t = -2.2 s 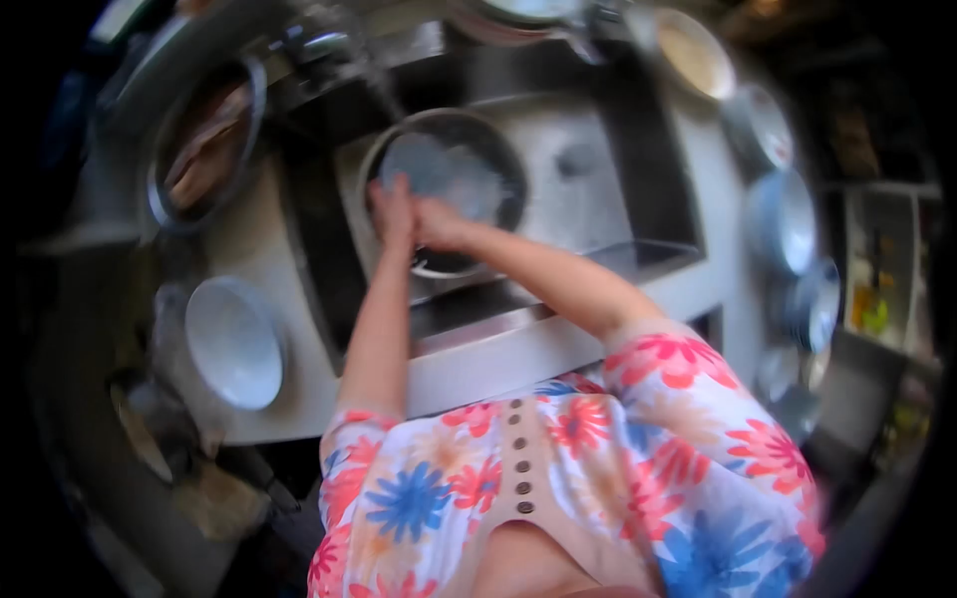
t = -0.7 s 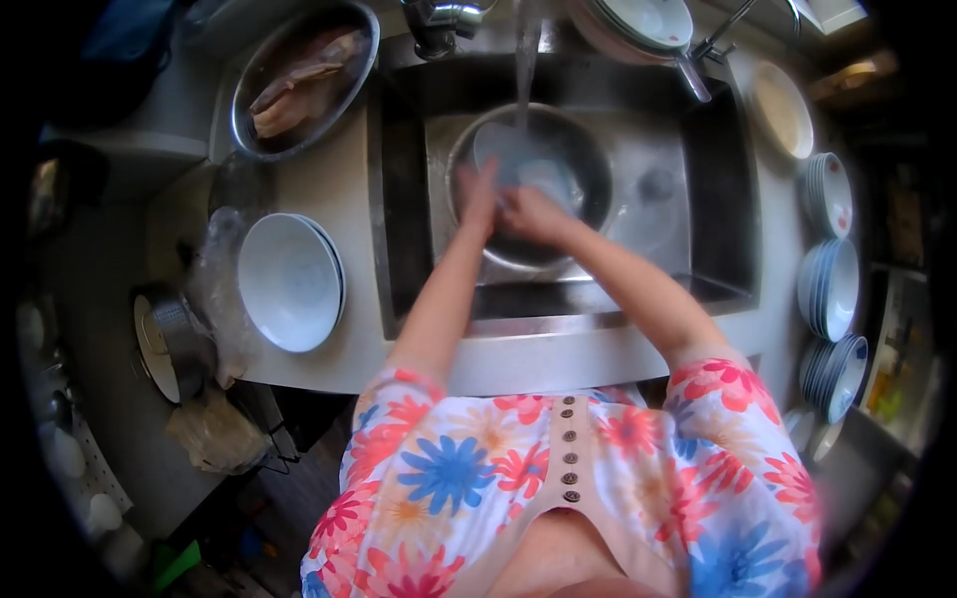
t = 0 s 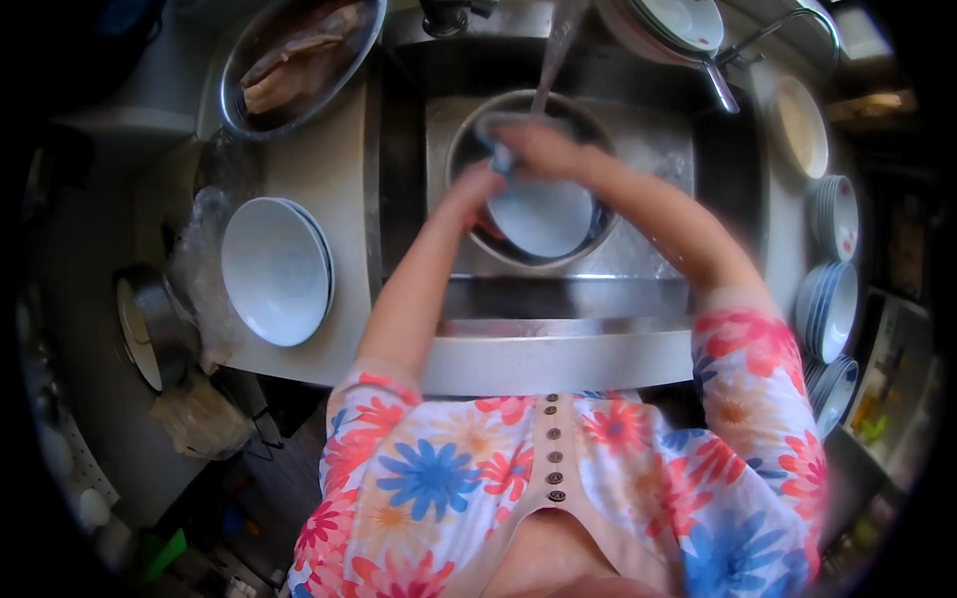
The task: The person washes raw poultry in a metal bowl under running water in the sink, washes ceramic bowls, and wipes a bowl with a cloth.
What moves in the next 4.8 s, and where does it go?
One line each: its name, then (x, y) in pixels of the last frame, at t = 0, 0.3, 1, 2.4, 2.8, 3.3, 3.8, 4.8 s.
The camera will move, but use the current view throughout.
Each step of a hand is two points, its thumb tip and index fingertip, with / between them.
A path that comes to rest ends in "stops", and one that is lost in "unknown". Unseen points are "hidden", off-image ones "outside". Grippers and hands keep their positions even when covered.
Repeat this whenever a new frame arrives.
plain white ceramic bowl: (541, 214) (513, 167) (527, 163) (494, 199) (212, 266) (270, 263) (272, 275) (272, 275)
white bowl with blue pattern: (837, 311) (837, 311) (837, 311) (837, 311) (837, 311) (836, 309) (835, 291) (521, 149)
blue and white dishcloth: (501, 147) (540, 167) (555, 146) hidden (553, 183) stops
left hand: (502, 187)/(509, 170) (477, 168)/(479, 131) (482, 163)/(499, 122) (414, 213)/(438, 170) (211, 324)/(200, 304) (237, 317)/(236, 299) (258, 311)/(234, 271) (497, 161)/(473, 145)
right hand: (516, 165)/(505, 143) (541, 164)/(539, 161) (552, 160)/(560, 153) (693, 180)/(691, 157) (824, 342)/(809, 351) (830, 344)/(824, 352) (832, 351)/(830, 346) (518, 187)/(509, 173)

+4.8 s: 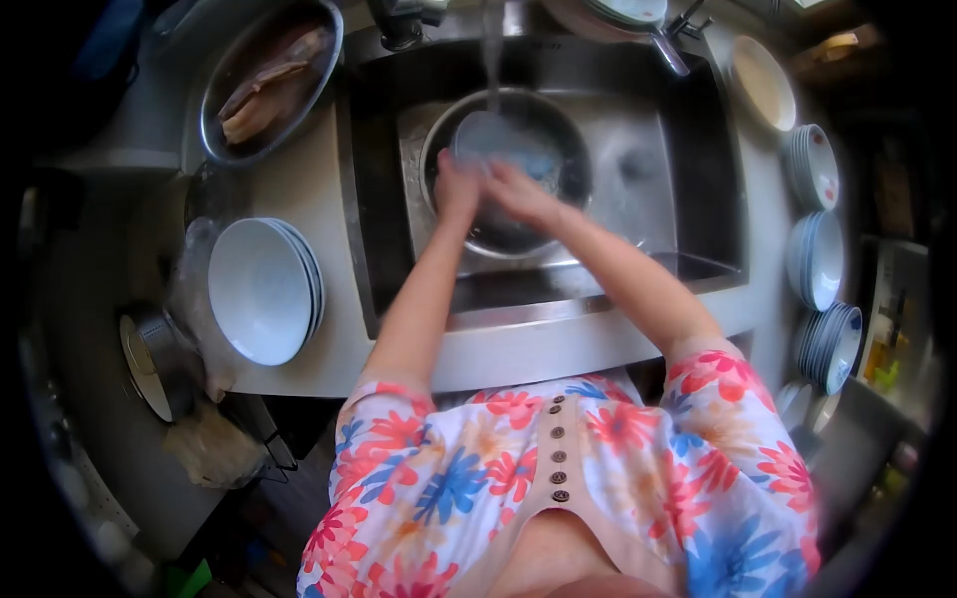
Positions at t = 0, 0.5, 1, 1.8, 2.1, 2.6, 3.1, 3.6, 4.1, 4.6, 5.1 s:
white bowl with blue pattern: (487, 145) (480, 152) (480, 162) (486, 168) (489, 170) (485, 153) (483, 176) (490, 185) (506, 148) (519, 147) (201, 276)
blue and white dishcloth: (532, 161) (511, 181) (519, 175) (531, 188) (522, 176) (501, 174) (525, 181) (531, 167) (521, 180) (511, 193) (511, 193)
right hand: (488, 181)/(479, 169) (480, 215)/(474, 204) (499, 216)/(489, 206) (466, 19)/outside (528, 215)/(508, 189) (494, 215)/(484, 192) (534, 162)/(525, 153) (527, 150)/(515, 144) (538, 177)/(537, 173) (569, 148)/(562, 101) (759, 242)/(749, 235)

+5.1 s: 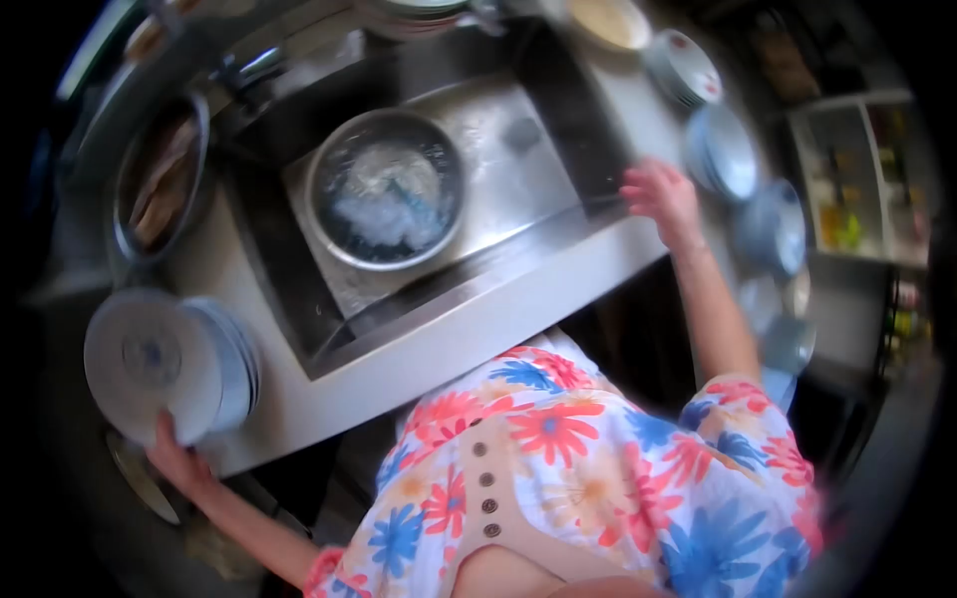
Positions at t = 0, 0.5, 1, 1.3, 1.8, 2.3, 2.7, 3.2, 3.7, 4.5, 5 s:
white bowl with blue pattern: (153, 366) (192, 375) (197, 370) stops
white bowl with blue pattern: (727, 149) (727, 149) (743, 157) (688, 134) (332, 190) (348, 173) (356, 173) (351, 176) (356, 176) (350, 177) (358, 179)
blue and white dishcloth: (386, 206) (386, 206) (386, 206) (386, 206) (406, 209) (379, 208) (390, 183) stops
left hand: (162, 411)/(155, 398) (187, 419)/(187, 410) (139, 407)/(117, 401) (418, 240)/(402, 196) (319, 217)/(286, 189) (343, 177)/(317, 169) (343, 173)/(321, 182) (354, 175)/(328, 187) (343, 172)/(329, 189) stops
right hand: (652, 163)/(643, 161) (732, 187)/(729, 204) (760, 195)/(749, 201) (718, 178)/(706, 191) (397, 200)/(394, 187) (386, 193)/(369, 186) (385, 227)/(365, 200) (382, 222)/(368, 212) (376, 229)/(355, 210) (389, 230)/(362, 208) (406, 223)/(378, 207)

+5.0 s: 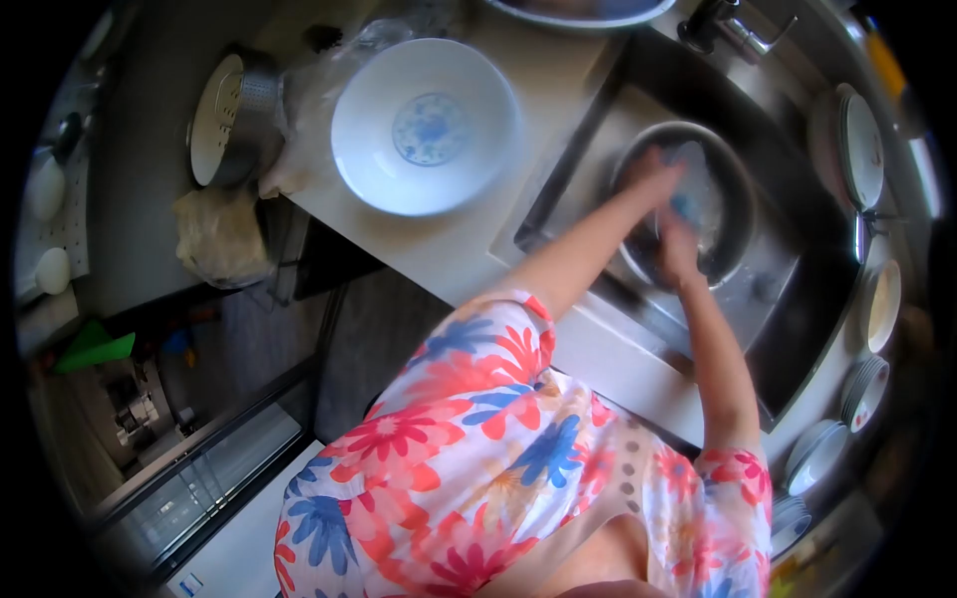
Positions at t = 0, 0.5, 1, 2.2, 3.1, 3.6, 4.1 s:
white bowl with blue pattern: (686, 182) (674, 208) (680, 232) (710, 203) (726, 205) (448, 90) (400, 105)
plain white ceramic bowl: (818, 457) (818, 457) (818, 457) (818, 457) (818, 457) (818, 463) (834, 510)
blue and white dishcloth: (682, 208) (681, 225) (719, 154) hidden hidden (716, 242) (716, 242)
left hand: (683, 164)/(654, 146) (681, 175)/(672, 160) (689, 198)/(700, 177) (683, 223)/(702, 222) (693, 227)/(707, 191) (368, 124)/(370, 90) (340, 128)/(346, 114)
right hand: (659, 240)/(659, 207) (662, 252)/(660, 242) (714, 180)/(702, 160) (772, 201)/(766, 188) (798, 494)/(789, 494) (793, 485)/(788, 486) (805, 537)/(807, 530)

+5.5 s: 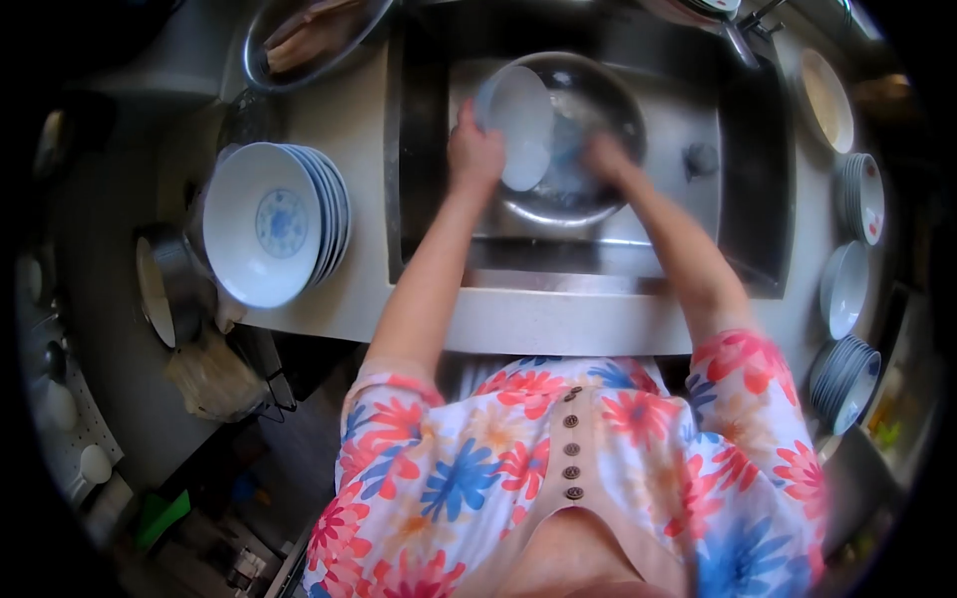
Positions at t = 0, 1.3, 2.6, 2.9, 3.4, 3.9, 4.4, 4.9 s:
plain white ceramic bowl: (514, 127) (536, 115) (538, 111) (537, 143) (539, 171) (510, 112) (203, 215) (244, 225)
blue and white dishcloth: (573, 157) (569, 133) (562, 130) (562, 144) (561, 112) (568, 149) stops
left hand: (493, 132)/(468, 100) (520, 110)/(503, 110) (518, 105)/(495, 97) (519, 121)/(514, 98) (521, 141)/(537, 103) (445, 135)/(462, 55) (179, 278)/(189, 262) (210, 280)/(203, 257)
right hand: (583, 156)/(585, 153) (540, 174)/(533, 159) (514, 151)/(506, 149) (559, 183)/(553, 172) (552, 131)/(547, 111) (750, 192)/(744, 186) (835, 320)/(826, 329) (833, 328)/(829, 322)

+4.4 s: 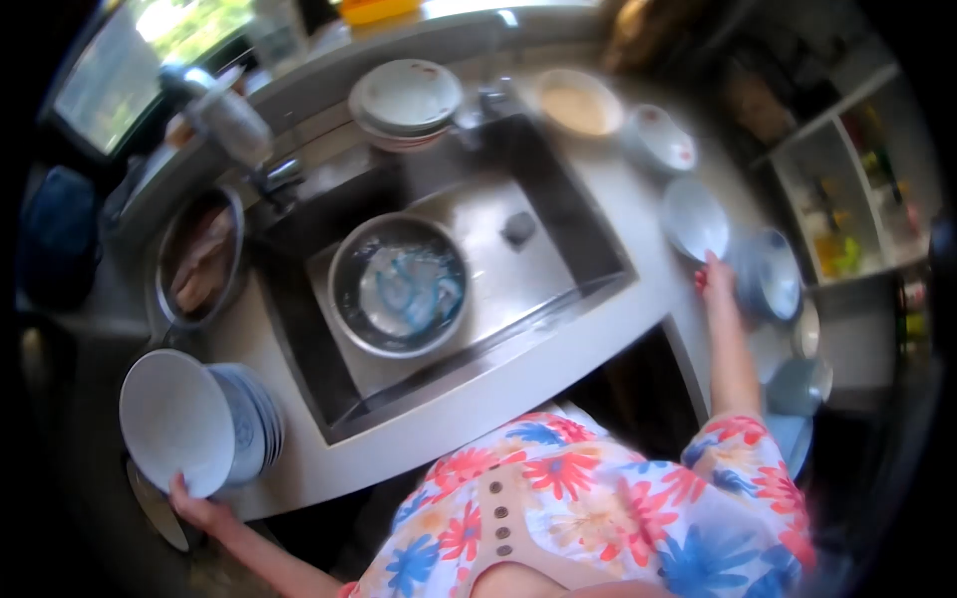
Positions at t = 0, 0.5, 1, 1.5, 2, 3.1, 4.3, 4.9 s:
plain white ceramic bowl: (176, 423) (208, 427) stops
plain white ceramic bowl: (695, 220) (696, 222) (545, 232) (343, 297) (377, 276) (378, 292) (384, 305) (381, 299)
blue and white dishcloth: (410, 290) (410, 290) (410, 290) (398, 267) (405, 284) (388, 303) (371, 294) (427, 278)
left hand: (173, 473)/(176, 462) (197, 473)/(186, 458) (217, 409)/(196, 387) (343, 320)/(312, 296) (357, 282)/(349, 283) (343, 282)/(365, 282) (343, 289)/(357, 287) (333, 293)/(350, 287)
right hand: (708, 248)/(707, 262) (716, 255)/(711, 254) (604, 258)/(599, 256) (405, 292)/(401, 282) (388, 331)/(371, 300) (388, 314)/(389, 306) (398, 327)/(397, 319) (424, 276)/(432, 275)

